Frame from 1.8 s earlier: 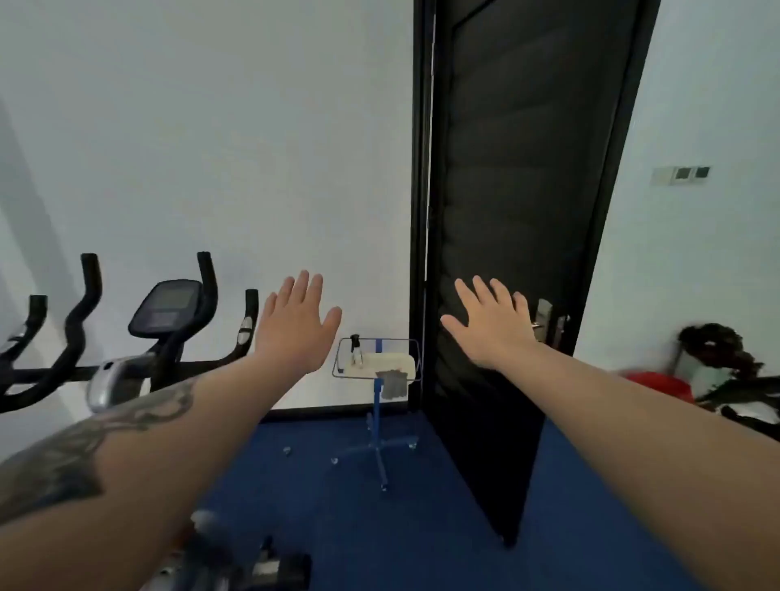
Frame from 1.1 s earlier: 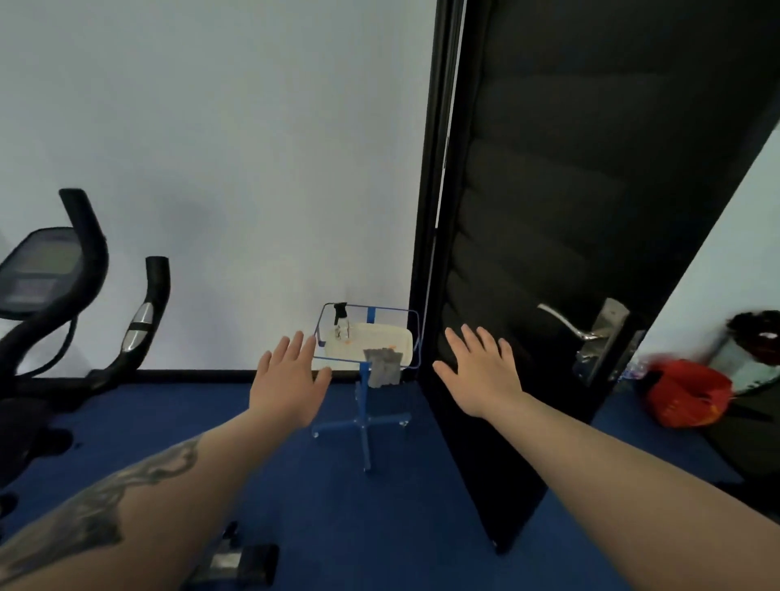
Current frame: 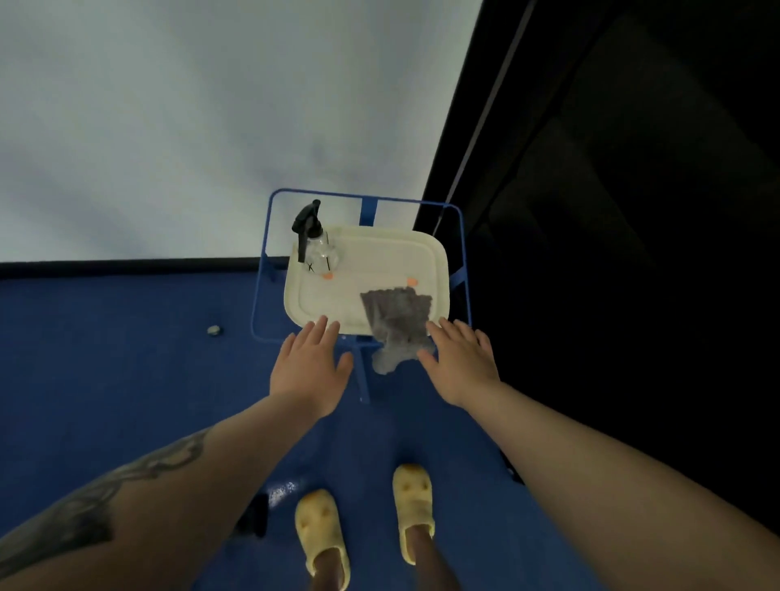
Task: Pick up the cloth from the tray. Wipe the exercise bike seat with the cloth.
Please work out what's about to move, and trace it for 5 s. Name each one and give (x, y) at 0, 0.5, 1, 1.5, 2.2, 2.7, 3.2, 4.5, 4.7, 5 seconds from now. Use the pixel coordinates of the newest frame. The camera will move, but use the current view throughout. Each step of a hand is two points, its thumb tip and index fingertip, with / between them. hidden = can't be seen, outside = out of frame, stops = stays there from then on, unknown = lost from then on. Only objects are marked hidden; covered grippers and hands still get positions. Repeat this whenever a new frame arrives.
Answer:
gray cloth: (397, 324) (394, 324) (398, 330) (244, 316) hidden hidden hidden hidden hidden hidden
left hand: (347, 347)/(334, 311) (351, 359)/(337, 329) (331, 334)/(310, 302) (60, 413)/outside unknown
right hand: (422, 345)/(430, 315) (410, 344)/(411, 344) (408, 305)/(416, 310) (235, 294)/(259, 297) unknown

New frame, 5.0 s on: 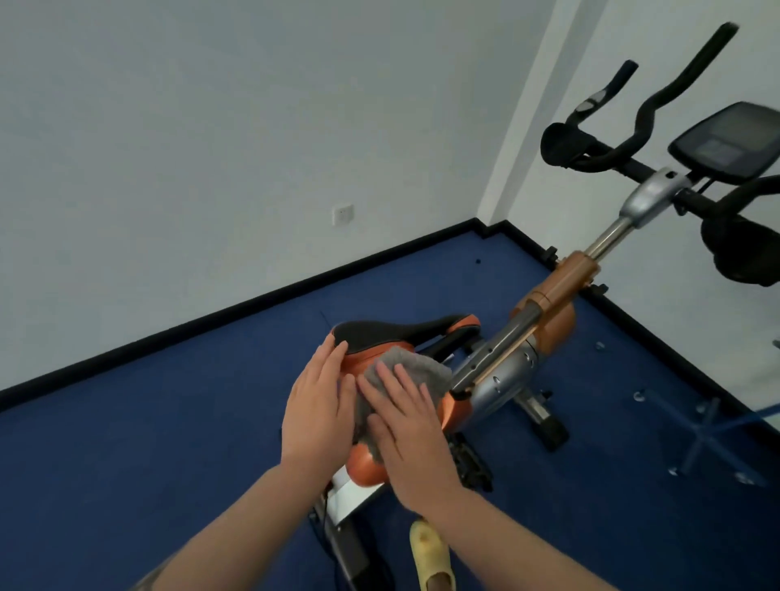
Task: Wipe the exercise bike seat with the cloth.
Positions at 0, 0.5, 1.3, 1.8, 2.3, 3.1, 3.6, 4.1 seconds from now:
gray cloth: (408, 378) (435, 350) (448, 335) (447, 325) (413, 331) (367, 337) (321, 359) (358, 331)
left hand: (349, 372)/(346, 339) (366, 368)/(352, 333) (372, 365)/(354, 329) (387, 360)/(360, 326) (389, 362)/(349, 335) (388, 380)/(340, 360) (388, 380)/(339, 358) (385, 365)/(350, 328)
right hand: (376, 412)/(363, 372) (411, 353)/(412, 323) (436, 351)/(419, 322) (453, 316)/(440, 296) (421, 324)/(409, 311) (373, 328)/(346, 307) (309, 344)/(304, 357) (358, 317)/(340, 314)

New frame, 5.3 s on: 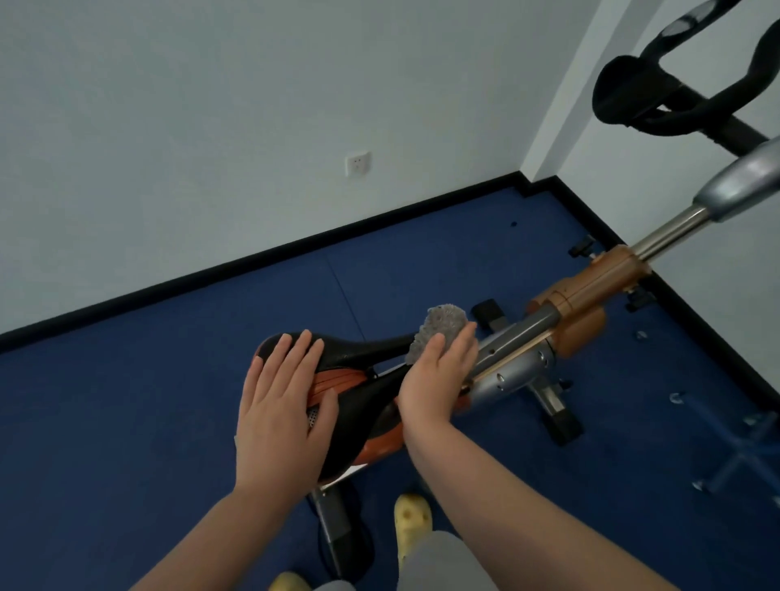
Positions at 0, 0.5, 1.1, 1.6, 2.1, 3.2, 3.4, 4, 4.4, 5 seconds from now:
gray cloth: (436, 331) (416, 367) (339, 419) (345, 421) (327, 441) (308, 312) (280, 327) (251, 388) (269, 408) (281, 471)
left hand: (330, 387)/(320, 339) (313, 397)/(318, 346) (274, 414)/(312, 359) (276, 415)/(313, 358) (273, 411)/(313, 356) (312, 420)/(310, 370) (310, 440)/(297, 389) (351, 409)/(335, 373) (350, 410)/(330, 374) (351, 415)/(328, 376)
right hand: (441, 332)/(473, 317) (403, 368)/(446, 361) (335, 424)/(385, 399) (350, 430)/(393, 406) (327, 449)/(377, 417) (309, 314)/(296, 273) (283, 330)/(256, 296) (252, 397)/(245, 402) (240, 434)/(255, 436) (255, 497)/(274, 491)

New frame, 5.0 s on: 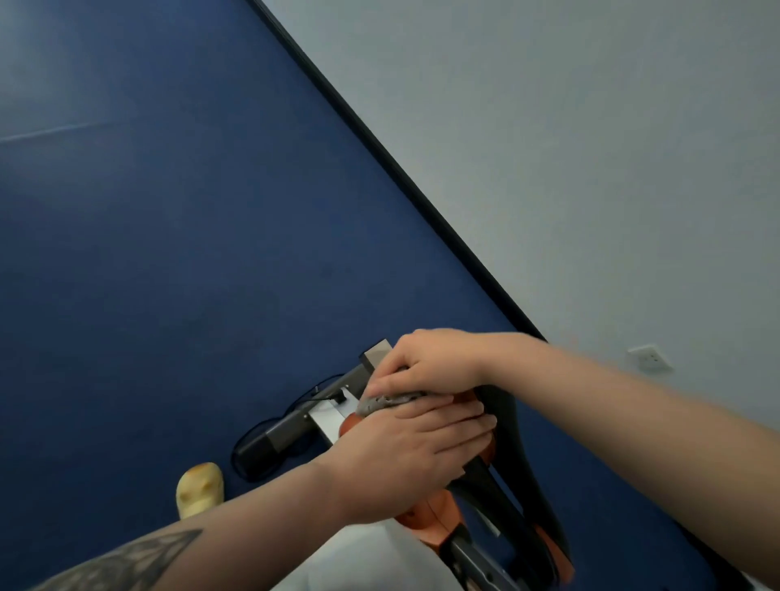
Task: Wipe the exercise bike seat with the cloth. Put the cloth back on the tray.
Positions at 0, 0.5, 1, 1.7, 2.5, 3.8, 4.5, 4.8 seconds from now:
gray cloth: (388, 401) (447, 364) (492, 357) (529, 490) outside hidden hidden hidden
left hand: (456, 461)/(485, 423) (448, 471)/(479, 437) (446, 456)/(479, 401) (447, 455)/(492, 399) outside unknown
right hand: (367, 386)/(366, 398) (436, 349)/(421, 352) (507, 346)/(487, 333) (538, 487)/(548, 456) outside unknown

